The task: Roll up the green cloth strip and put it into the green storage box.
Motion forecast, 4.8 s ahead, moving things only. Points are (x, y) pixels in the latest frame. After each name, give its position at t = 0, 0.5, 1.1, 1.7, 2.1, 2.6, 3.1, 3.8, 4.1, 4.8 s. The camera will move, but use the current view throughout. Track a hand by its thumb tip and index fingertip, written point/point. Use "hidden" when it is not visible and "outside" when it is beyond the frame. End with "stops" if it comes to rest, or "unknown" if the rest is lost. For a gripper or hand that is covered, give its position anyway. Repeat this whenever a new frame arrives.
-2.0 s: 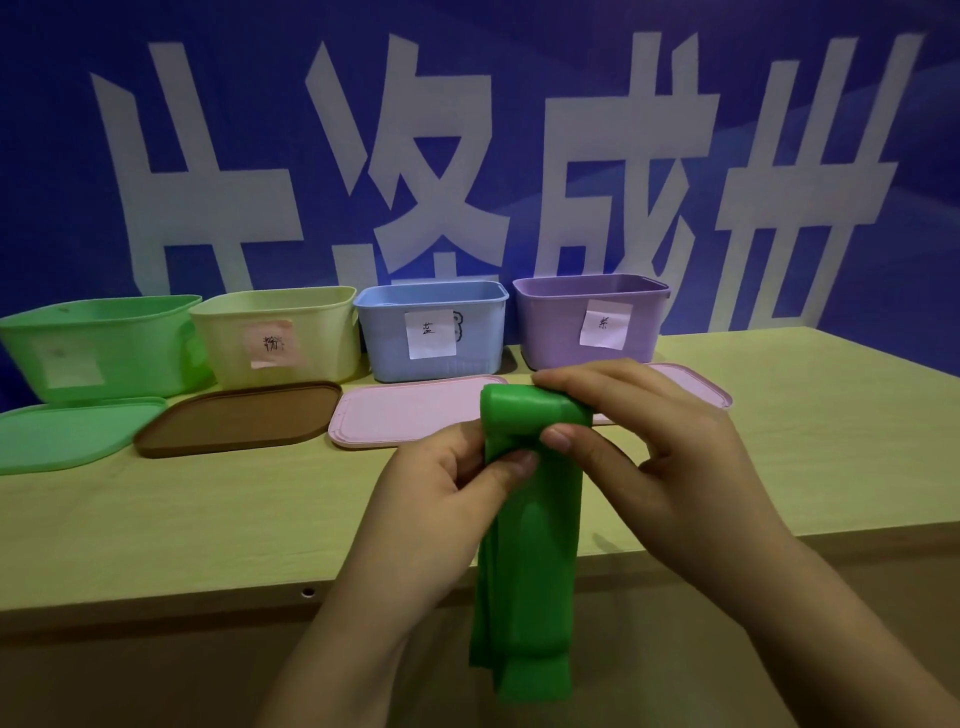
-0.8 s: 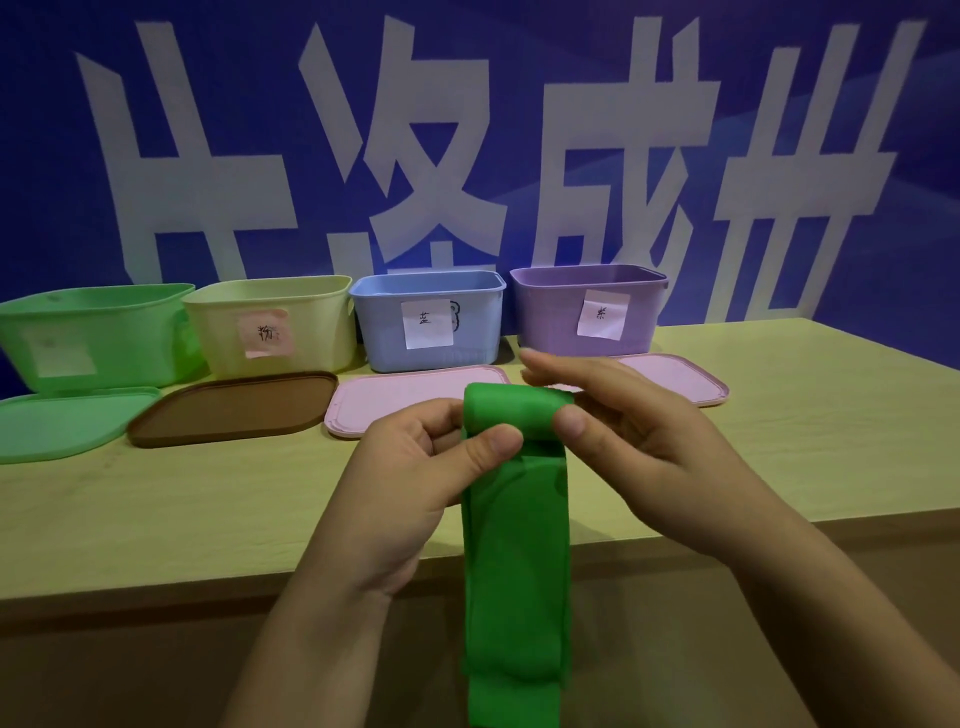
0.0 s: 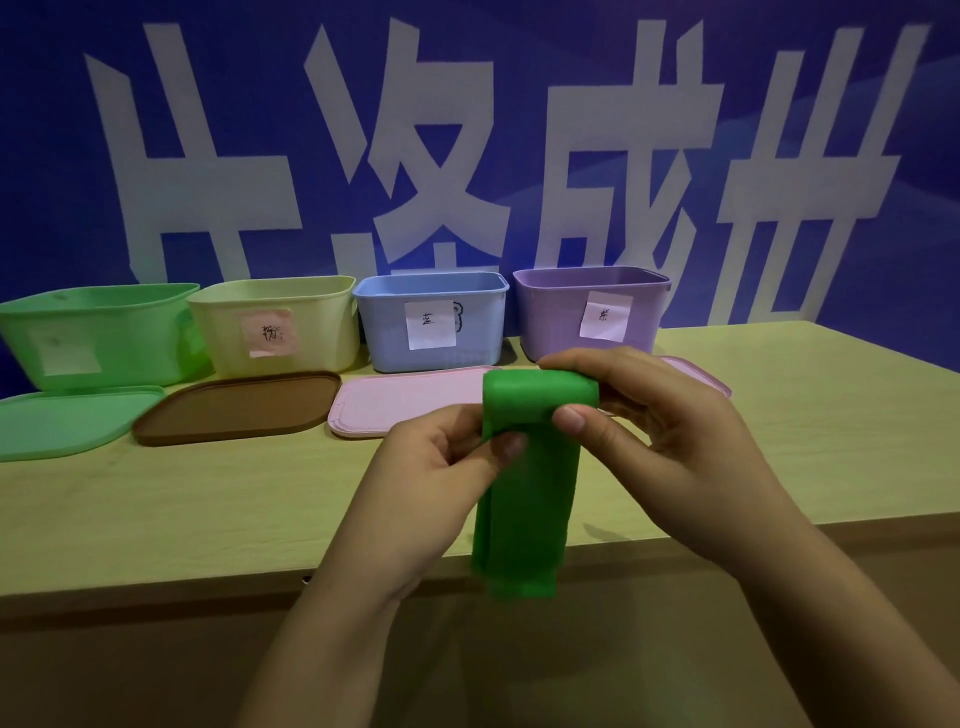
green cloth strip: (531, 468) (530, 480) (516, 496) (524, 453) (526, 457) (529, 476) (506, 491) (519, 446) (537, 442) (523, 466)
left hand: (515, 435)/(534, 401) (524, 448)/(534, 412) (516, 451)/(525, 418) (514, 463)/(522, 412) (511, 435)/(532, 403) (518, 459)/(530, 427) (513, 466)/(517, 439) (516, 475)/(524, 425) (542, 471)/(550, 434) (529, 440)/(545, 436)
right hand: (564, 405)/(541, 351) (558, 416)/(543, 359) (536, 436)/(516, 377) (551, 421)/(537, 368) (556, 417)/(533, 357) (554, 417)/(540, 361) (515, 467)/(501, 406) (554, 422)/(529, 366) (564, 407)/(552, 342) (543, 450)/(527, 372)

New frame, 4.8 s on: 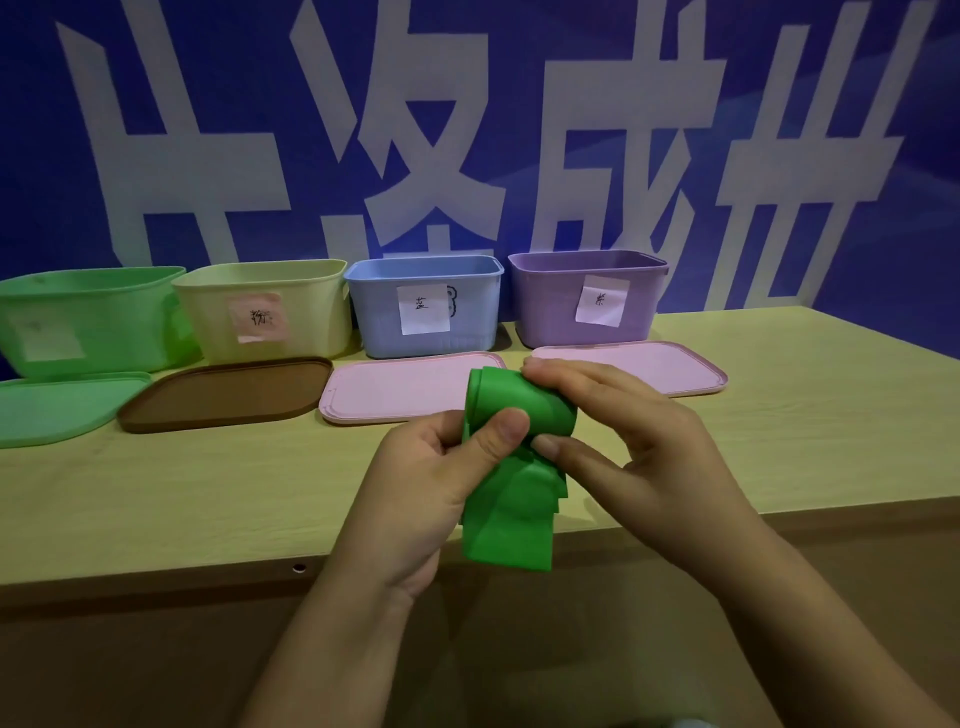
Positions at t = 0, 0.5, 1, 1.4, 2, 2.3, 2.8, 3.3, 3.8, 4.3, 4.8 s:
green cloth strip: (518, 453) (535, 415) (546, 413) (530, 420) (527, 424) (530, 416) (514, 422) (542, 464) (566, 461) (558, 473) (473, 421)
left hand: (524, 427)/(540, 422) (534, 457)/(526, 398) (555, 441)/(552, 412) (551, 466)/(542, 421) (533, 466)/(533, 420) (553, 454)/(529, 395) (542, 456)/(517, 397) (584, 501)/(569, 412) (583, 493)/(565, 470) (597, 496)/(561, 449) (470, 386)/(471, 417)
right hand: (539, 436)/(522, 356) (578, 404)/(555, 361) (570, 394)/(560, 349) (550, 416)/(544, 363) (547, 415)/(536, 383) (561, 422)/(545, 370) (532, 454)/(522, 391) (563, 409)/(548, 444) (578, 452)/(575, 442) (583, 444)/(598, 474) (471, 398)/(488, 412)

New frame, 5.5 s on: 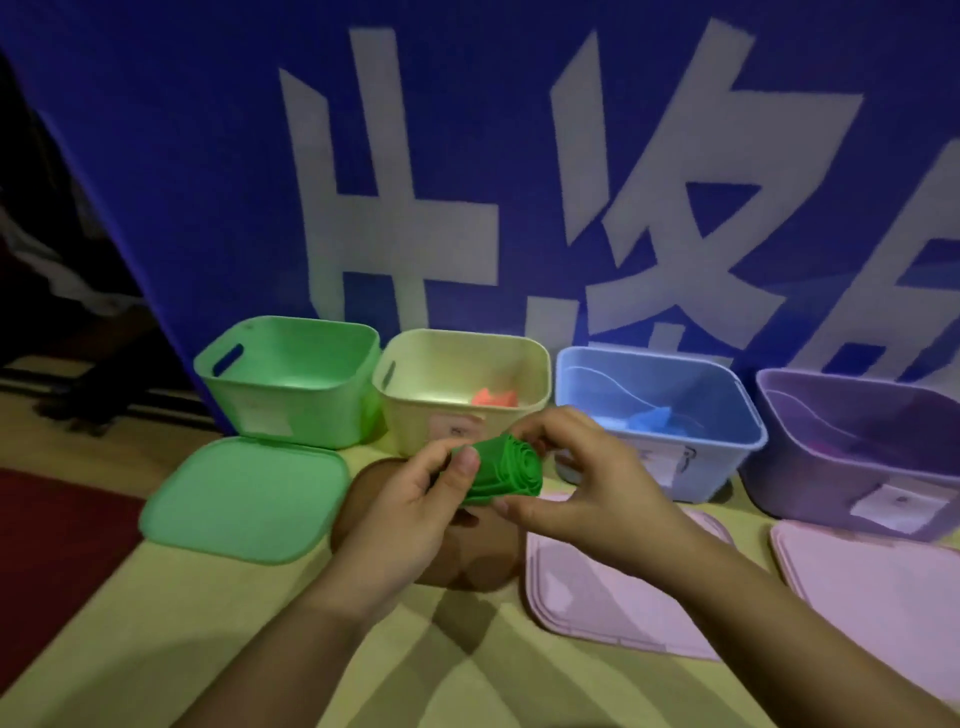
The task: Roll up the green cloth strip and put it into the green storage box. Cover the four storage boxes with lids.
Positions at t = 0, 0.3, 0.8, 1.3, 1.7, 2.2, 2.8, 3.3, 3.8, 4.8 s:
green cloth strip: (501, 467) (309, 334) (294, 360) (315, 398) (318, 393) (318, 393) (318, 393) (318, 393) hidden hidden
green lid: (246, 498) (246, 498) (246, 498) (246, 498) (246, 498) (253, 498) (238, 499) (187, 437) (277, 329) (290, 354)
left hand: (479, 438)/(494, 447) (273, 344)/(278, 334) (243, 365)/(243, 350) (276, 370)/(286, 359) (234, 347)/(244, 336) (184, 567)/(202, 547) (159, 540)/(156, 532) (96, 362)/(109, 346) (165, 336)/(179, 324) (211, 360)/(212, 356)
right hand: (489, 507)/(500, 452) (296, 355)/(323, 320) (294, 372)/(312, 352) (315, 411)/(325, 389) (289, 356)/(315, 323) (241, 570)/(253, 566) (256, 563)/(244, 544) (250, 407)/(245, 391) (340, 291)/(348, 301) (340, 326)/(374, 323)

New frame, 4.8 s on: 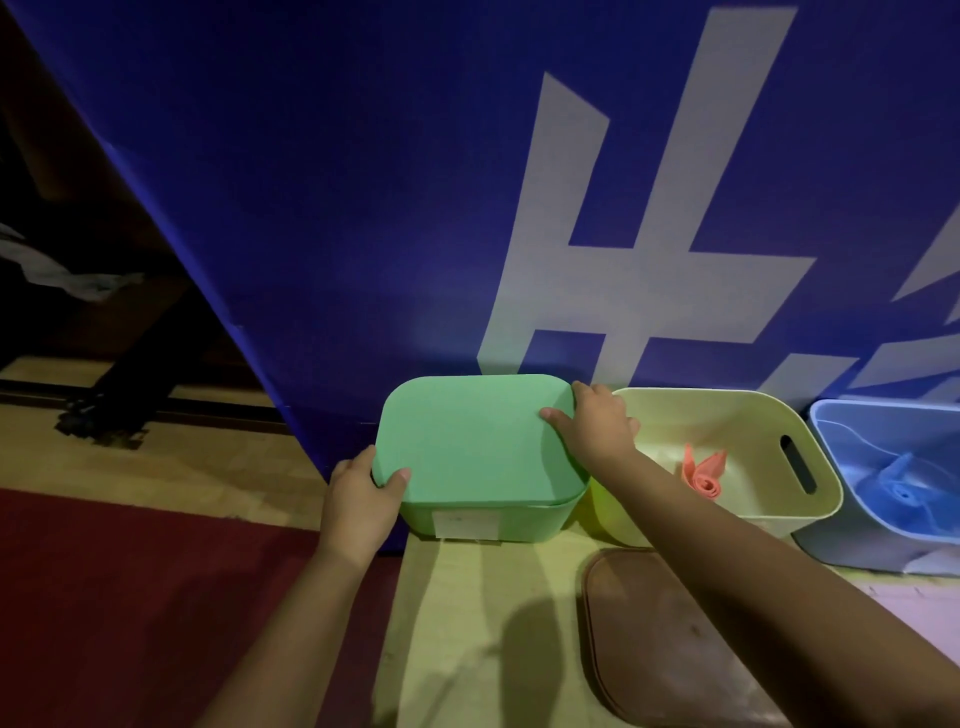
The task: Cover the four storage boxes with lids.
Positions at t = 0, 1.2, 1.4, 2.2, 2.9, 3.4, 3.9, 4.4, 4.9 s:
brown lid: (672, 642) (694, 639) (692, 631) (793, 564) (701, 442) (703, 449) stops
pink lid: (922, 615) (922, 615) (922, 615) (922, 615) (922, 615) (922, 615) (922, 615) (922, 615) (944, 674)
left hand: (402, 468)/(393, 456) outside/(655, 696) (658, 721)/(655, 685) (706, 500)/(712, 485) (634, 481)/(604, 458) (654, 519)/(629, 488) (677, 486)/(634, 460) (874, 629)/(848, 576) outside
right hand: (542, 400)/(572, 386) outside/(745, 713) outside outside/(948, 562) (797, 412)/(783, 423) (801, 423)/(798, 419) (805, 436)/(800, 429) outside outside

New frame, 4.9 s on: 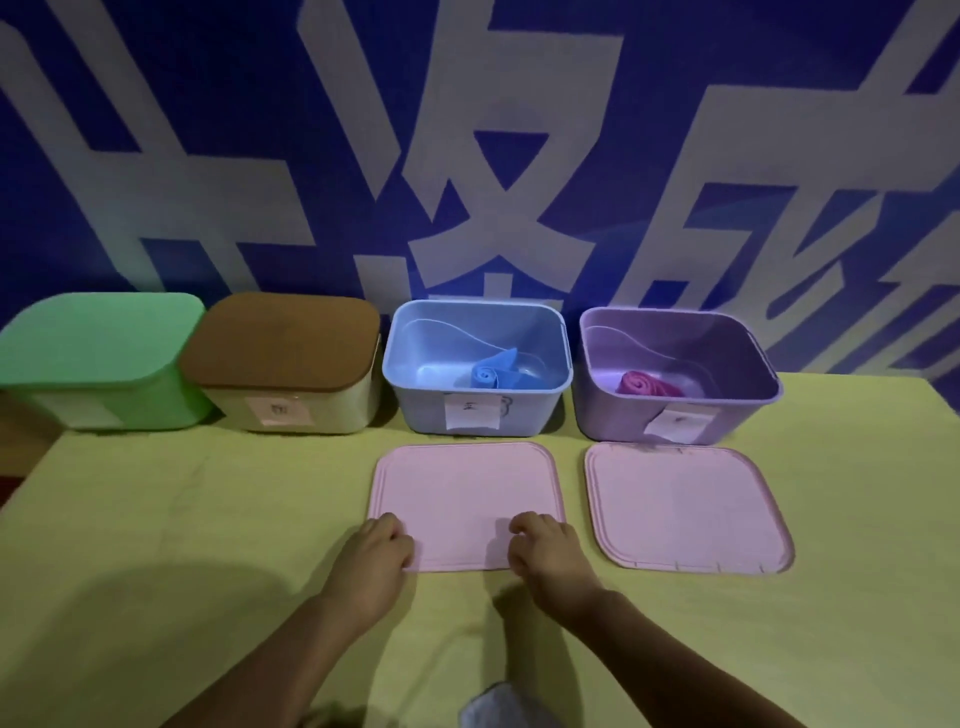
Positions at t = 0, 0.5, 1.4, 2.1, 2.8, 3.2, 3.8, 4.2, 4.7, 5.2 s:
pink lid: (465, 503) (492, 482) (469, 333) (475, 345) stops
pink lid: (687, 507) (687, 507) (687, 507) (687, 507) (687, 507) (666, 503) (686, 486) (702, 388) (660, 354) (649, 365)
left hand: (388, 591)/(401, 574) (395, 458)/(401, 460) (370, 356)/(389, 354) (409, 387)/(403, 368) (571, 488)/(576, 460) (635, 572)/(640, 550) (674, 503)/(678, 502) (692, 334)/(701, 329) (596, 380)/(613, 395) (611, 385)/(607, 399)
right hand: (524, 579)/(527, 576) (559, 440)/(558, 427) (532, 336)/(545, 337) (544, 350)/(553, 342) (667, 519)/(676, 499) (711, 577)/(713, 575) (770, 494)/(769, 482) (847, 440)/(838, 419) (760, 380)/(758, 380) (750, 382)/(766, 369)

